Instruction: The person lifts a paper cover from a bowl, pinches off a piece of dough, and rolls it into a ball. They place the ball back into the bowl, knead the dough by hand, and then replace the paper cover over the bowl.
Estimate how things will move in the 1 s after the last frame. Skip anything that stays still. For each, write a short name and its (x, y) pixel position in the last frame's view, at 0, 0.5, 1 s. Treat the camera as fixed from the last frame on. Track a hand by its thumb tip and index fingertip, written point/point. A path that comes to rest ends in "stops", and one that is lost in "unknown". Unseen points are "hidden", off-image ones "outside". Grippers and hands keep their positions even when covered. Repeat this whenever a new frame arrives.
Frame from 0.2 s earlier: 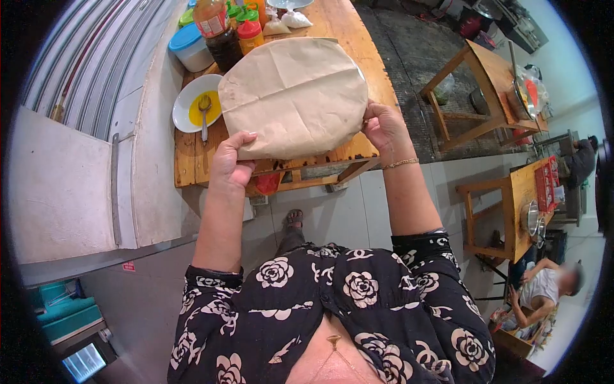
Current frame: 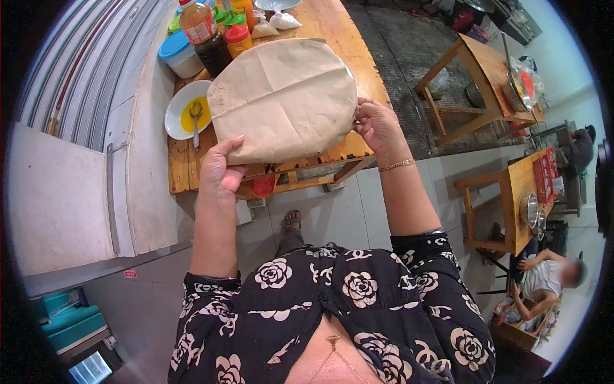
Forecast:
left hand: (238, 136)/(238, 127) (226, 133)/(229, 131) (201, 152)/(213, 155)
right hand: (358, 110)/(351, 99) (390, 119)/(382, 116) (407, 189)/(401, 188)

